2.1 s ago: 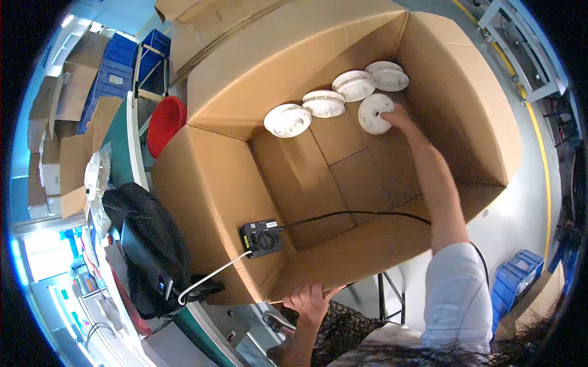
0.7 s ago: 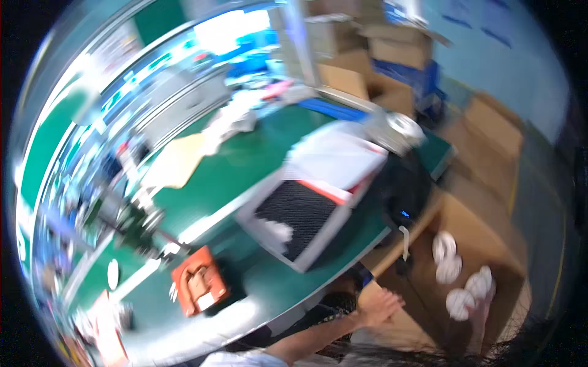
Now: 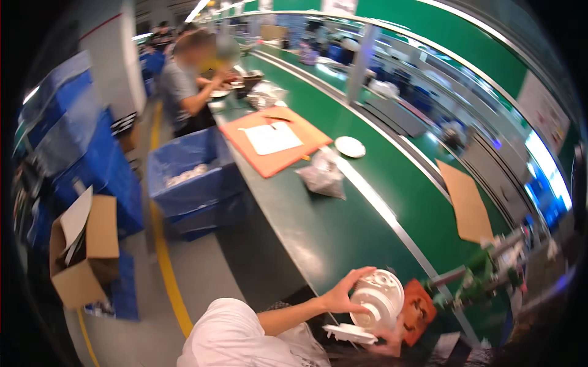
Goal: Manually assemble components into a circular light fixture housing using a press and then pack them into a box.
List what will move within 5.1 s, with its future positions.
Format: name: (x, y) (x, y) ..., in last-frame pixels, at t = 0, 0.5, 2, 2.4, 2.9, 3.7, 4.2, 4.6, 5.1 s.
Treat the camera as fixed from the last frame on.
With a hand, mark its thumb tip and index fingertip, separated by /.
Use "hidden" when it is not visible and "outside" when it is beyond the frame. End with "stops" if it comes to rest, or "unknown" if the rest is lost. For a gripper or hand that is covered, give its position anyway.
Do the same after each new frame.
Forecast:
white round housing plate: (350, 334) (359, 251) hidden hidden hidden hidden hidden hidden hidden
pair of white round housing plates: (377, 297) (323, 214) hidden hidden hidden hidden hidden hidden hidden
left hand: (367, 311)/(372, 268) (323, 212)/(305, 196) outside outside outside outside outside outside outside
right hand: (360, 341)/(372, 333) (372, 254)/(370, 249) outside outside outside outside outside stops

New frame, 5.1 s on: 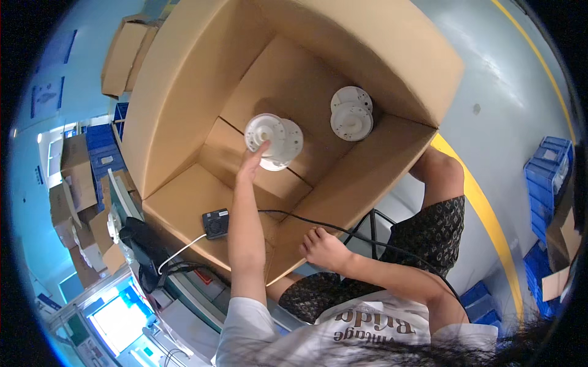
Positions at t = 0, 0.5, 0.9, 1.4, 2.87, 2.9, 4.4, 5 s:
large cardboard box: (285, 133) (281, 137) (289, 136) (288, 139) (283, 144) (277, 151) (268, 234) (266, 230)
white round housing plate: (266, 134) (328, 155) (331, 154) (322, 156) (266, 139) (253, 146) outside outside
white round housing plate: (283, 142) (314, 149) (317, 156) (309, 161) (275, 156) (264, 162) outside outside
white round housing plate: (276, 153) (318, 167) (313, 173) (310, 180) (279, 168) (270, 174) outside outside
white round housing plate: (275, 161) hidden hidden hidden hidden hidden outside outside
left hand: (268, 141)/(262, 139) (326, 166)/(312, 141) (330, 169)/(319, 144) (327, 170)/(303, 158) (276, 168)/(264, 156) (266, 170)/(252, 157) outside outside
right hand: (311, 252)/(312, 245) (311, 250)/(313, 244) (311, 248)/(312, 242) (308, 250)/(308, 242) (318, 244)/(314, 239) (322, 241)/(316, 236) (321, 188)/(305, 169) (318, 180)/(300, 165)

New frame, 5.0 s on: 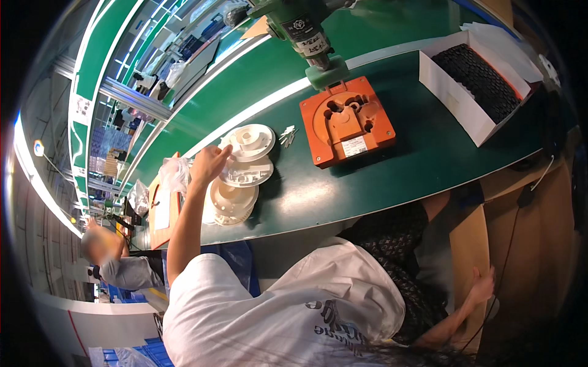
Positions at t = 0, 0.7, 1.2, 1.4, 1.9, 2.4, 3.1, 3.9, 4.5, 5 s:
large cardboard box: (505, 257) (518, 260) (509, 267) (507, 264) (521, 278) (536, 258) (520, 233) stops
pair of white round housing plates: (485, 306) (485, 306) (485, 306) (484, 290) (535, 299) (362, 257) (374, 251) (190, 211) (179, 207) (179, 207)
white round housing plate: (249, 142) hidden hidden hidden hidden (256, 135) (256, 135) (257, 133) (234, 150) (235, 138)
white round housing plate: (247, 171) (247, 171) (247, 171) (247, 171) (247, 171) (247, 171) (247, 171) (248, 166) (233, 175) (234, 163)
white round housing plate: (233, 195) (233, 195) (233, 195) (233, 195) (233, 195) (233, 195) (233, 195) (233, 195) (233, 195) (220, 194)
left hand: (232, 147)/(222, 163) (345, 158)/(348, 132) (488, 283)/(500, 284) (479, 282)/(498, 281) (526, 298)/(552, 275) (350, 261)/(358, 225) (365, 277)/(357, 220) (187, 213)/(174, 222) (181, 248)/(165, 237) (253, 219)/(220, 209)
right hand: (478, 270)/(492, 266) (464, 254)/(474, 250) (456, 230)/(464, 225) (467, 223)/(485, 217) (474, 248)/(480, 242) (520, 240)/(521, 238) (384, 261)/(403, 228) (293, 187)/(255, 138) (261, 181)/(235, 166) (261, 171)/(237, 155)

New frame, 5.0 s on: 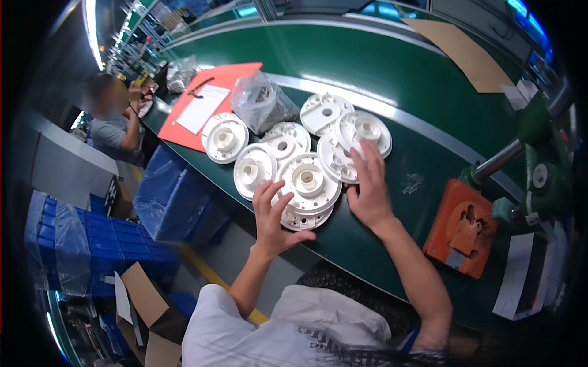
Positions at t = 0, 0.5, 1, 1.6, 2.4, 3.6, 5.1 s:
handful of metal pins: hidden hidden hidden hidden (235, 89) (405, 188) (406, 187)
left hand: (318, 229)/(291, 193) (250, 100)/(251, 100) (265, 100)/(271, 101) (251, 106)/(249, 105) (247, 78)/(243, 87) (413, 191)/(405, 185) (381, 157)/(387, 154)
right hand: (356, 184)/(351, 151) (352, 178)/(350, 155) (330, 200)/(324, 183) (300, 223)/(290, 216) (300, 231)/(298, 227) (299, 246)/(304, 242) (323, 226)/(330, 224)

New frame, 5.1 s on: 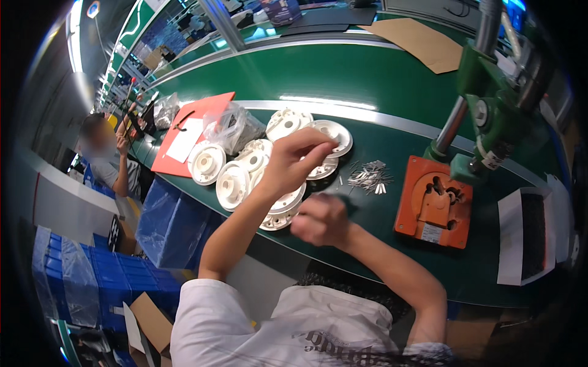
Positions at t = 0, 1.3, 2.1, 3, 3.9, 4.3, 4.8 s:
white round housing plate: (286, 195) (260, 183) (349, 222) (357, 220) (357, 231) stops
small metal pin: hidden hidden hidden (387, 215) (396, 214) (392, 203) (388, 205)
left hand: (328, 149)/(333, 146) (256, 191)/(251, 154) (350, 251)/(367, 207) (348, 233)/(361, 198) (356, 246)/(362, 213) (350, 173)/(352, 168) (336, 189)/(337, 188)
right hand: (291, 222)/(292, 217) (346, 237)/(338, 232) (405, 201)/(402, 199) (394, 215)/(393, 212) (400, 211)/(399, 196) (402, 208)/(396, 202) (396, 210)/(395, 200)

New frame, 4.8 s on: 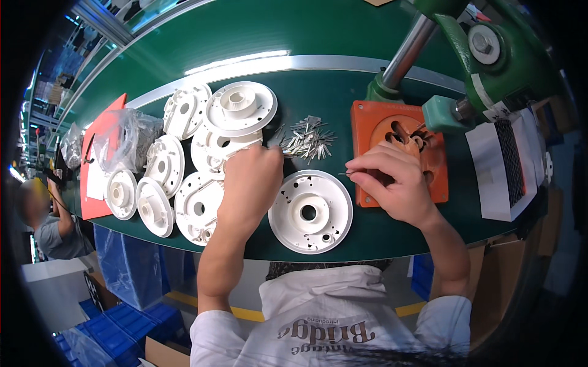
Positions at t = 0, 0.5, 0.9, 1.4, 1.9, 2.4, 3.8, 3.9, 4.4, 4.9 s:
small metal pin: (345, 173) (346, 167) (352, 164) (347, 233) (340, 231) (341, 231) hidden hidden hidden hidden
small metal pin: hidden hidden hidden hidden hidden hidden (265, 261) (305, 271) (312, 270) (339, 210)
right hand: (356, 176)/(353, 166) (357, 163)/(356, 161) (357, 167)/(363, 163) (357, 235)/(361, 236) (351, 235)/(352, 237) (351, 234)/(353, 234) (331, 235)/(339, 226) (321, 268)/(320, 255) (319, 274)/(316, 269) (345, 212)/(341, 205)

